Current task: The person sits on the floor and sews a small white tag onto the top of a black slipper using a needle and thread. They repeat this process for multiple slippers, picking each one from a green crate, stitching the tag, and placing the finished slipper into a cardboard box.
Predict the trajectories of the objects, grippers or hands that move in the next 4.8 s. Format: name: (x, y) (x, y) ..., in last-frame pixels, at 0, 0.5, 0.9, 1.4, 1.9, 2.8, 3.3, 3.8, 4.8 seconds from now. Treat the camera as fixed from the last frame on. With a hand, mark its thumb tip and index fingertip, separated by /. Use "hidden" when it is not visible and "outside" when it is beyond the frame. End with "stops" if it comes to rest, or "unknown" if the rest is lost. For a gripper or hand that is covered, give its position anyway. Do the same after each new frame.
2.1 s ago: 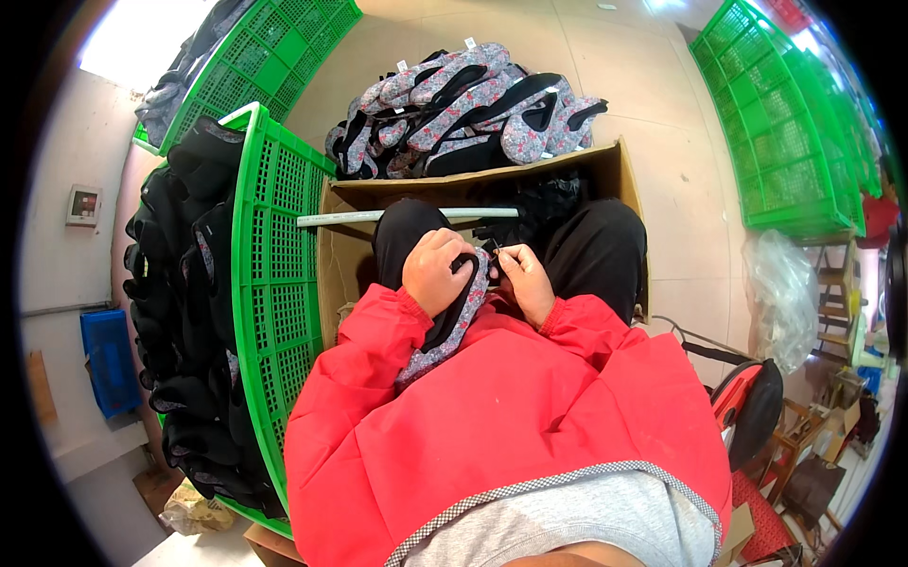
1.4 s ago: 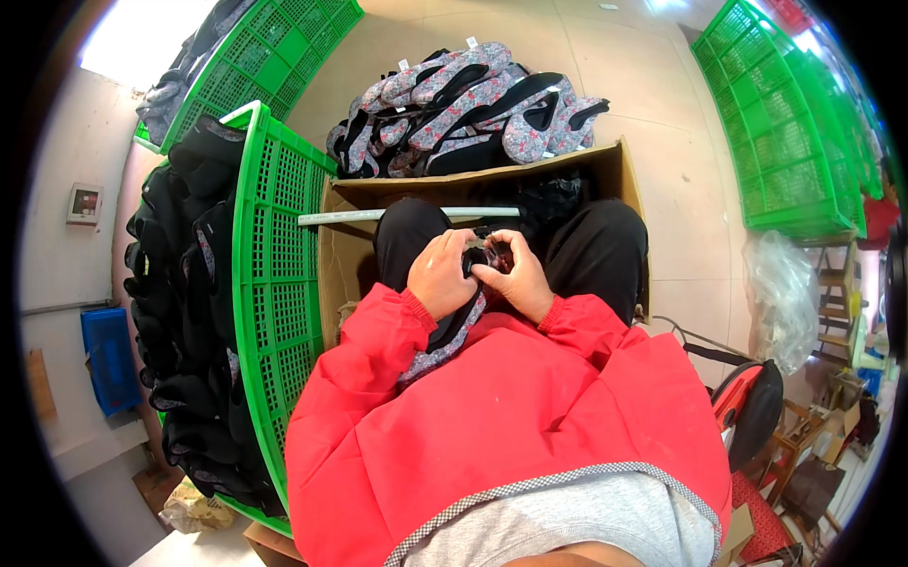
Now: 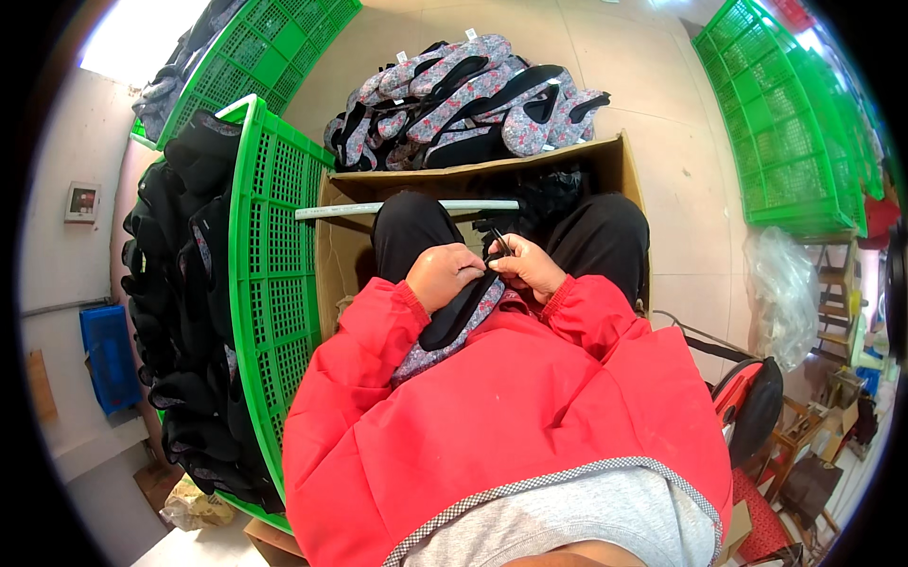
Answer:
small dark thread snips: (501, 244) (504, 244) (506, 254) (488, 264) (484, 264) (485, 262) (482, 262) (485, 261) (520, 256)
left hand: (476, 272)/(478, 266) (473, 255)/(470, 254) (471, 252)/(468, 252) (470, 250)/(471, 251) (472, 250)/(471, 251) (470, 248)/(470, 252) (470, 247)/(470, 252) (466, 242)/(466, 246) (472, 267)/(480, 242)
right hand: (492, 265)/(494, 253) (491, 263)/(493, 252) (507, 250)/(500, 238) (490, 271)/(496, 264) (483, 271)/(495, 261) (482, 268)/(495, 261) (481, 269)/(492, 262) (484, 269)/(491, 263) (504, 257)/(508, 252)

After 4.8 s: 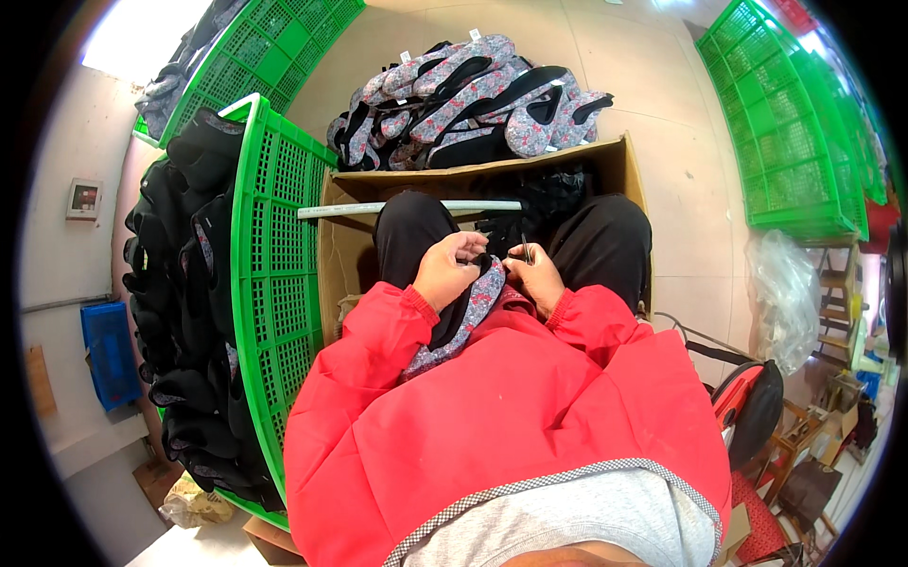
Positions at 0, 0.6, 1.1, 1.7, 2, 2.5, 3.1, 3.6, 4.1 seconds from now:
black slipper with floral lining: (460, 315) (461, 313) (460, 314) (459, 314) (460, 313) (459, 311) (474, 283) (507, 247) (493, 262)
small dark thread snips: (522, 257) (508, 253) (502, 265) (500, 265) (500, 264) (507, 251) (508, 204) (522, 174) hidden
left hand: (474, 267)/(482, 242) (476, 261)/(486, 252) (473, 257)/(479, 250) (474, 256)/(480, 250) (474, 257)/(481, 250) (478, 259)/(481, 246) (479, 221)/(474, 211) (496, 210)/(495, 194) (474, 220)/(485, 185)
right hand: (507, 258)/(511, 253) (515, 251)/(512, 245) (493, 274)/(497, 258) (490, 273)/(499, 258) (491, 272)/(498, 259) (506, 253)/(507, 246) (494, 221)/(501, 187) (511, 185)/(509, 156) (520, 207)/(510, 191)

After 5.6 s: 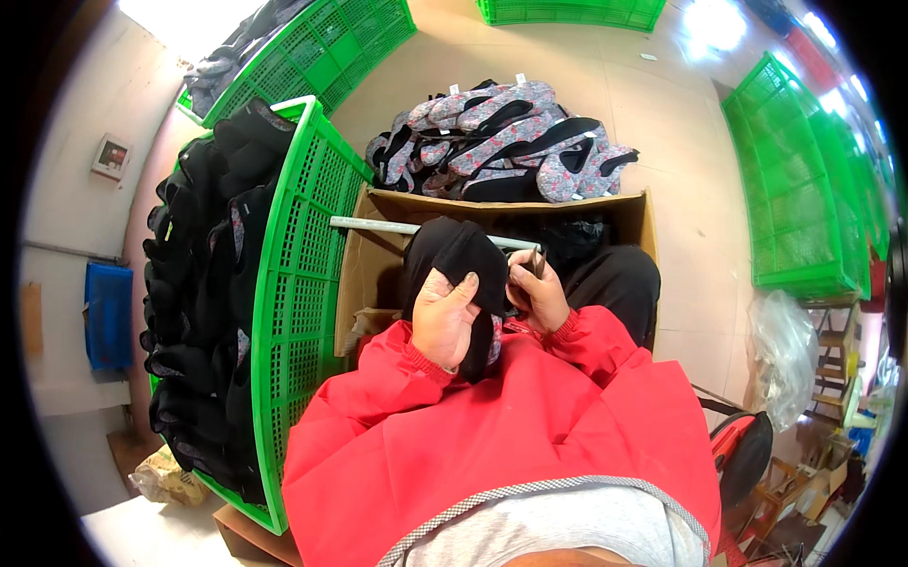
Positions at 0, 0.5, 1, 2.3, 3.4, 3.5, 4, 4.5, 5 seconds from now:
black slipper with floral lining: (478, 298) (467, 298) (472, 304) (463, 307) (462, 314) (462, 310) (459, 307) (457, 307) (461, 232)
small dark thread snips: (538, 264) (511, 282) (496, 291) (502, 297) (502, 298) (503, 296) (502, 297) (498, 299) (535, 280)
left hand: (475, 276)/(475, 245) (465, 263)/(449, 272) (470, 281)/(458, 278) (404, 347)/(404, 339) (506, 541)/(501, 522) (437, 522)/(431, 513) (432, 291)/(426, 278) (446, 327)/(434, 315) (451, 232)/(446, 230)
right hand: (511, 268)/(510, 264) (485, 297)/(493, 286) (486, 306)/(497, 296) (489, 304)/(499, 298) (483, 305)/(495, 299) (488, 304)/(498, 298) (486, 306)/(496, 300) (480, 311)/(484, 306) (520, 292)/(518, 254)

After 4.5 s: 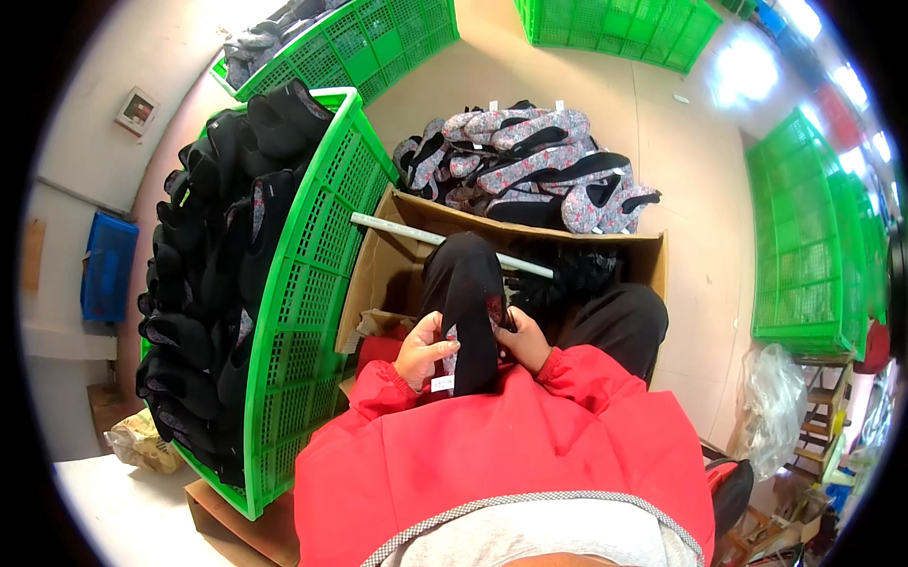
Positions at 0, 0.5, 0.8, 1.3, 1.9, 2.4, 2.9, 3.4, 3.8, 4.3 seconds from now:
black slipper with floral lining: (470, 323) (489, 251) (551, 269) (557, 282) (518, 270) (478, 282) stops
small dark thread snips: (509, 320) (553, 309) (606, 295) hidden hidden (557, 305) (540, 311) stops
left hand: (457, 341)/(448, 328) (479, 250)/(474, 246) (526, 245)/(530, 244) (530, 264)/(539, 264) (521, 267)/(518, 280) (481, 279)/(475, 289) stops
right hand: (490, 329)/(495, 326) (536, 318)/(539, 280) (584, 300)/(594, 278) (571, 310)/(588, 275) (568, 302)/(576, 279) (547, 305)/(537, 306) (536, 318)/(542, 304) stops

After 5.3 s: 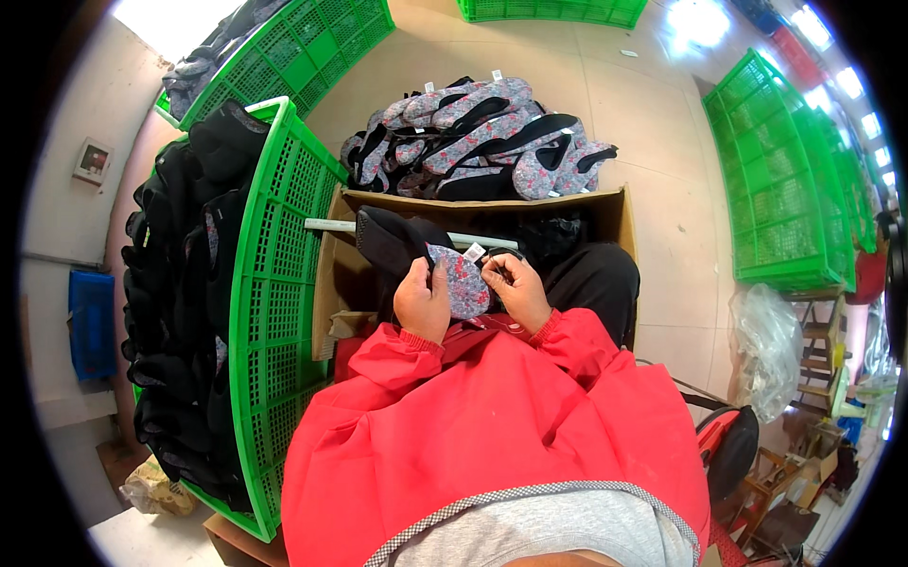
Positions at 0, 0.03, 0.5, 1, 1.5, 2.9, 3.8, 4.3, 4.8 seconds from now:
black slipper with floral lining: (428, 264) (428, 264) (396, 244) (371, 234) (410, 241) (421, 247) (503, 259) (465, 282) (454, 276)
small dark thread snips: (502, 272) (502, 272) (530, 266) (518, 279) (486, 257) (514, 236) (547, 254) (485, 283) hidden
left hand: (442, 265)/(434, 274) (442, 265)/(434, 274) (365, 230)/(371, 224) (338, 223)/(348, 211) (376, 227)/(382, 222) (395, 232)/(401, 230) (475, 242)/(488, 237) (448, 275)/(454, 277) (433, 281)/(425, 280)
right hand: (486, 276)/(489, 270) (486, 276)/(489, 271) (514, 270)/(520, 274) (500, 290)/(499, 282) (463, 262)/(469, 251) (487, 237)/(485, 232) (519, 264)/(527, 241) (470, 301)/(470, 274) (450, 290)/(454, 274)

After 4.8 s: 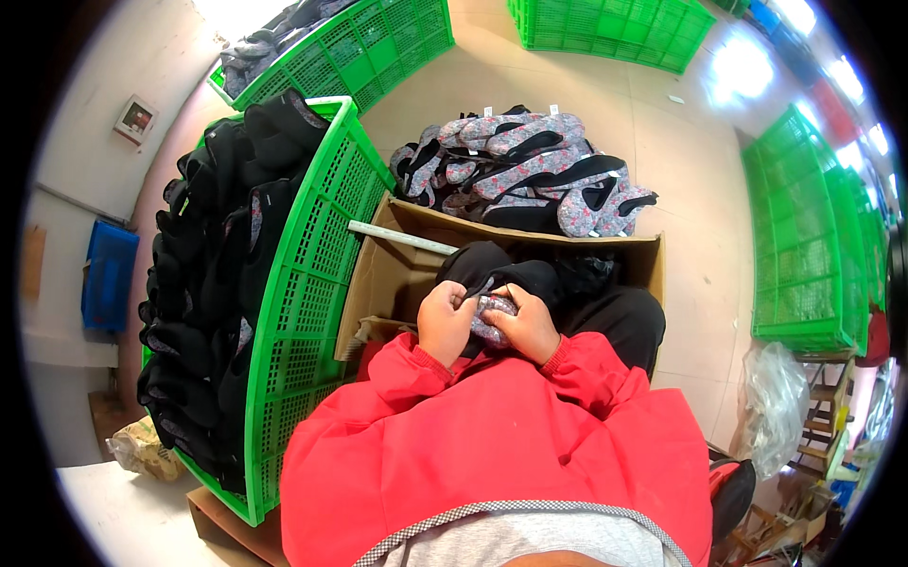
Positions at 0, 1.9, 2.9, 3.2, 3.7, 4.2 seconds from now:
black slipper with floral lining: (494, 301) (474, 288) (472, 290) (471, 291) (473, 291) (464, 287)
small dark thread snips: hidden (511, 264) (505, 270) (539, 266) (500, 282) (486, 280)
left hand: (473, 302)/(465, 301) (462, 300)/(450, 294) (466, 296)/(464, 272) (462, 299)/(460, 278) (463, 291)/(462, 271) (446, 244)/(441, 246)
right hand: (488, 313)/(494, 299) (481, 266)/(488, 264) (477, 283)/(480, 276) (512, 273)/(509, 260) (506, 297)/(491, 272) (497, 294)/(481, 271)

